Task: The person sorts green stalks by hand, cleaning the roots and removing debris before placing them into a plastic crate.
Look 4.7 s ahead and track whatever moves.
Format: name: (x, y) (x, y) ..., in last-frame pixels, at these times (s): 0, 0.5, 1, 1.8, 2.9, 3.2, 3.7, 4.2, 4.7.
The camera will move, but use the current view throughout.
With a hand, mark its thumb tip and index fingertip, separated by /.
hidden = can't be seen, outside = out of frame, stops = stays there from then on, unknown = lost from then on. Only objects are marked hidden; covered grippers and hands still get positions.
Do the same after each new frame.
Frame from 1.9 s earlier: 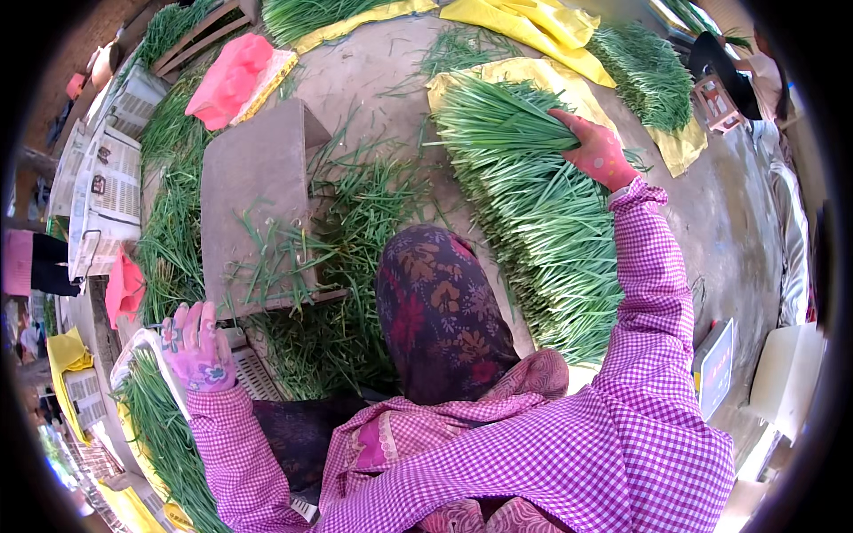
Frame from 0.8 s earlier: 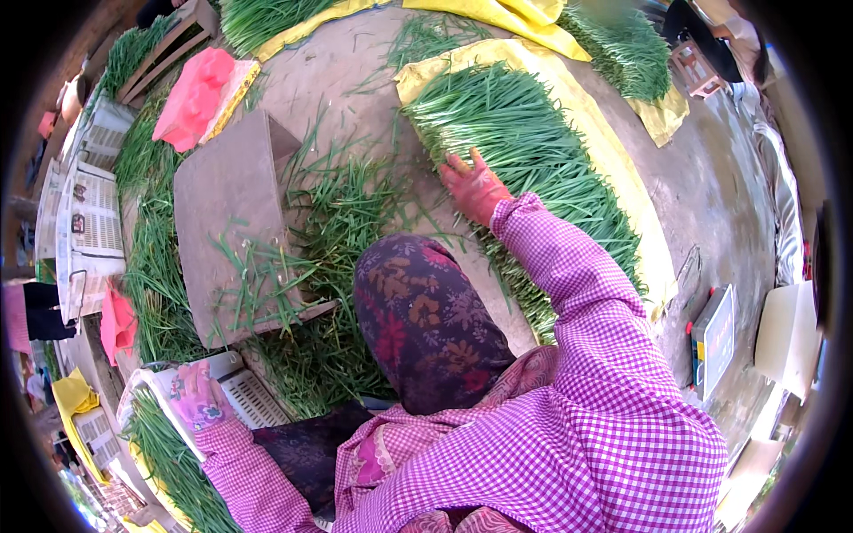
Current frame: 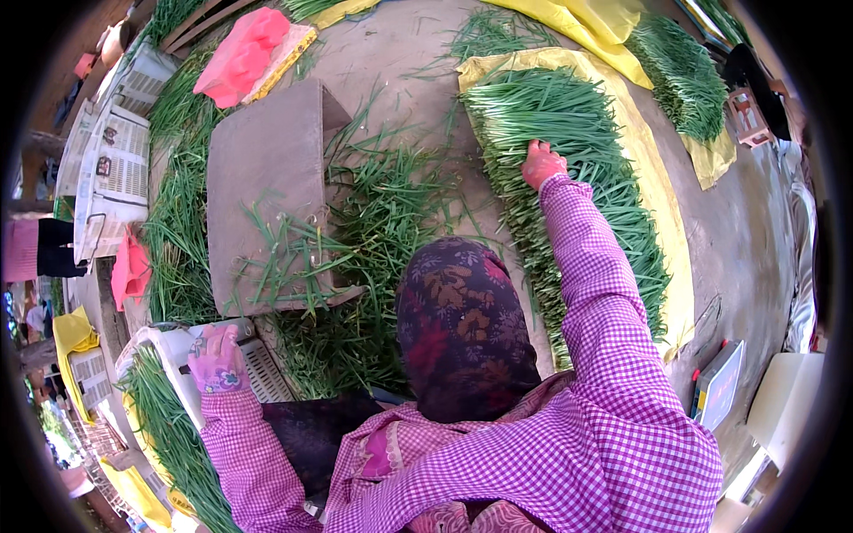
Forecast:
bunch of green stalks: hidden hidden hidden (243, 515) (243, 515) (243, 512) outside outside (196, 507)
left hand: (231, 344)/(232, 330) (227, 374)/(223, 357) (198, 519)/(181, 516) (274, 529)/outside (296, 517)/(257, 521) (289, 516)/(253, 519) outside/(228, 531) outside/(231, 522) outside/(213, 511)
right hand: (523, 165)/(539, 139) (553, 164)/(555, 132) (336, 254)/(312, 231) (366, 359)/(358, 348) (367, 361)/(358, 352) (353, 367)/(342, 359) (217, 418)/(191, 396) (261, 529)/outside (227, 513)/(183, 493)

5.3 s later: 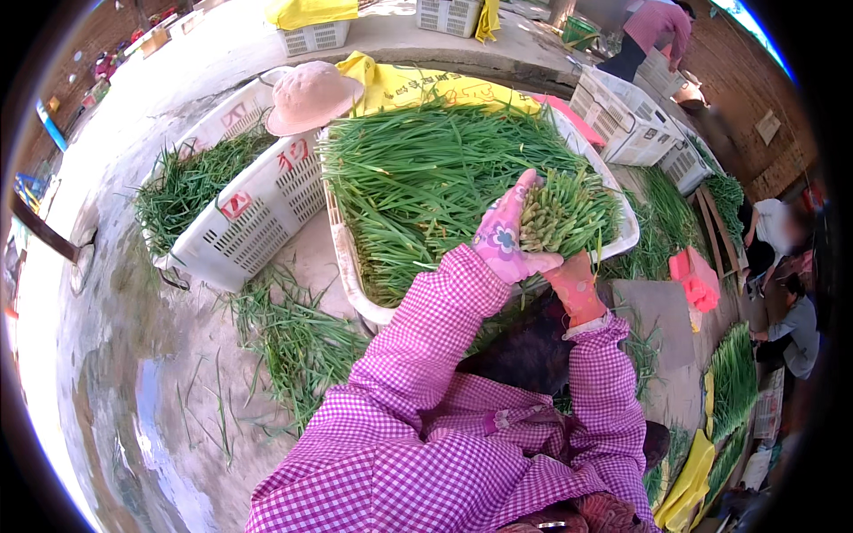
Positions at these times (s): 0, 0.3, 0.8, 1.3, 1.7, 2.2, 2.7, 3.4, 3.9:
bunch of green stalks: (566, 213) (529, 205) (553, 219) (579, 233) (598, 256) (598, 257) (595, 258) (592, 258) (589, 251)
left hand: (554, 260)/(526, 173) (530, 226)/(517, 179) (546, 248)/(547, 192) (559, 232)/(560, 200) (575, 247)/(578, 225) (581, 257)/(582, 229) (576, 243)/(575, 224) (576, 248)/(574, 214) (515, 145)/(518, 141)
right hand: (532, 255)/(546, 218) (526, 269)/(547, 200) (546, 226)/(546, 197) (569, 244)/(580, 215) (599, 259)/(606, 238) (597, 258)/(601, 236) (597, 256)/(598, 240) (594, 253)/(602, 232) (657, 265)/(654, 250)

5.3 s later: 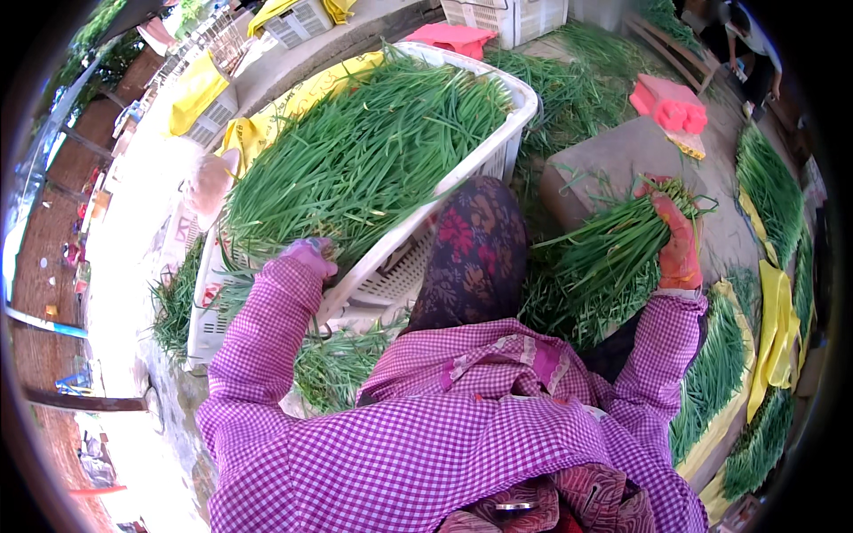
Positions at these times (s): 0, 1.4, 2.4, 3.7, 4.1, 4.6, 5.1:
bunch of green stalks: (616, 243) (629, 232) (597, 249) (670, 181) (625, 166) (584, 139) (570, 121)
left hand: (322, 257)/(317, 239) (586, 258)/(592, 153) (595, 171)/(608, 179) (646, 226)/(647, 190) (643, 188)/(647, 174) (596, 127)/(601, 122) (575, 95)/(575, 76)
right hand: (661, 198)/(652, 182) (620, 201)/(625, 180) (602, 243)/(630, 196) (654, 167)/(661, 154) (620, 188)/(650, 146) (603, 212)/(631, 173) (620, 197)/(614, 207)

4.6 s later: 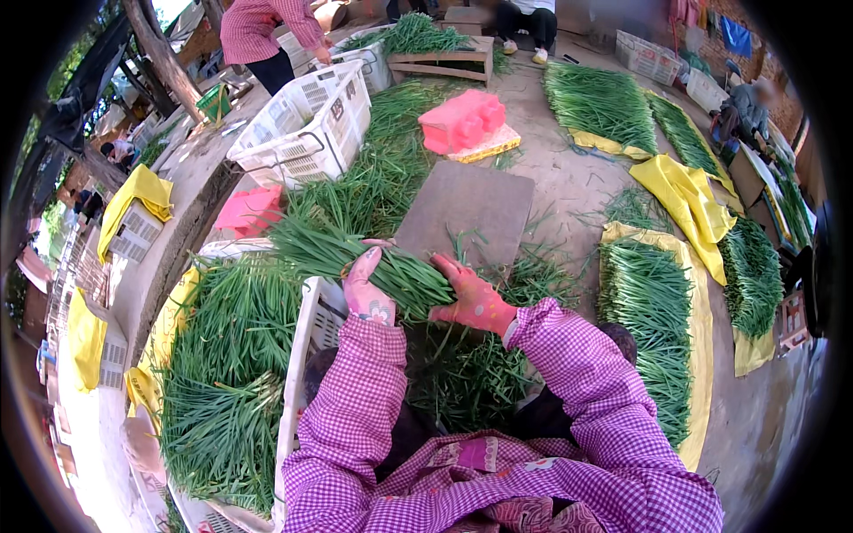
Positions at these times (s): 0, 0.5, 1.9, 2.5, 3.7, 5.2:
bunch of green stalks: (373, 266) (346, 268) (316, 259) (338, 262) (316, 248) (344, 247)
left hand: (373, 252)/(377, 241) (332, 246)/(325, 222) (249, 234)/(254, 223) (309, 236)/(305, 224) (270, 240)/(282, 227) (295, 240)/(302, 230)
right hand: (435, 312)/(440, 253) (438, 292)/(440, 302) (467, 260)/(464, 257) (437, 269)/(424, 257) (534, 196)/(527, 190) (427, 265)/(422, 259)

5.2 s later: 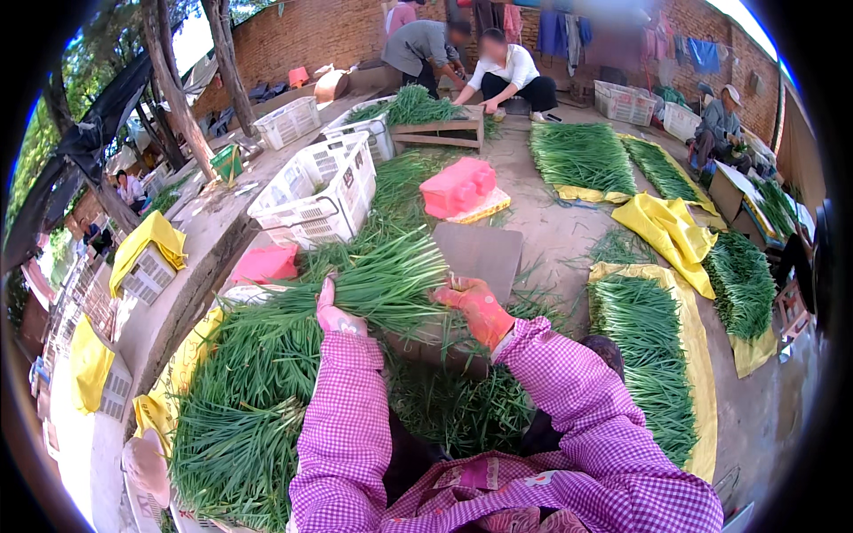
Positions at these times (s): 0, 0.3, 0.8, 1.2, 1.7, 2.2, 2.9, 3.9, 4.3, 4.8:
bunch of green stalks: (367, 286) (337, 290) (355, 276) (365, 279) (373, 278) (348, 277) (366, 282) (371, 289) (348, 291) (351, 296)
left hand: (326, 279)/(331, 272) (287, 292)/(296, 279) (303, 283)/(311, 273) (314, 280)/(323, 269) (318, 280)/(327, 267) (296, 289)/(304, 273) (313, 284)/(322, 270) (319, 282)/(329, 274) (302, 288)/(310, 279) (306, 289)/(315, 283)
right hand: (435, 296)/(430, 293) (455, 315)/(447, 308) (418, 325)/(413, 312) (434, 286)/(429, 293) (427, 304)/(419, 289) (441, 296)/(438, 302) (426, 297)/(417, 293) (429, 290)/(424, 288) (471, 266)/(473, 247) (463, 301)/(458, 297)

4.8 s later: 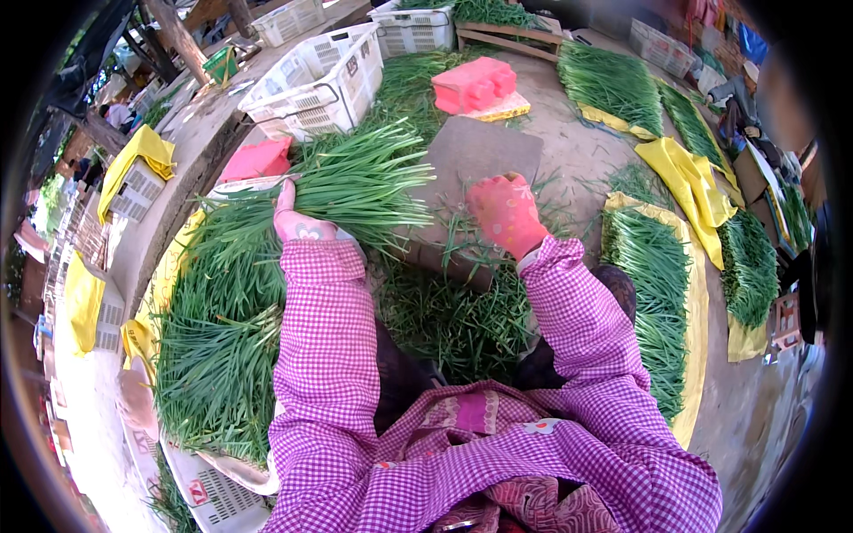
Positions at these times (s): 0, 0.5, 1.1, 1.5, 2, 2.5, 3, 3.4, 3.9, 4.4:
bunch of green stalks: (344, 187) (370, 195) (367, 197) (390, 200) (328, 197) (353, 192) (335, 192) (363, 193) (368, 197) (340, 196)
left hand: (291, 179)/(301, 172) (328, 172)/(332, 167) (327, 176)/(329, 170) (359, 176)/(360, 177) (285, 181)/(299, 176) (297, 187)/(311, 178) (282, 186)/(297, 180) (317, 176)/(336, 176) (329, 171)/(342, 174) (283, 177)/(302, 176)
right hand: (476, 202)/(470, 197) (476, 177)/(480, 164) (456, 204)/(441, 196) (478, 186)/(462, 184) (478, 219)/(477, 200) (445, 210)/(436, 193) (463, 194)/(455, 194) (442, 205)/(448, 196) (434, 195)/(431, 197) (449, 213)/(435, 205)

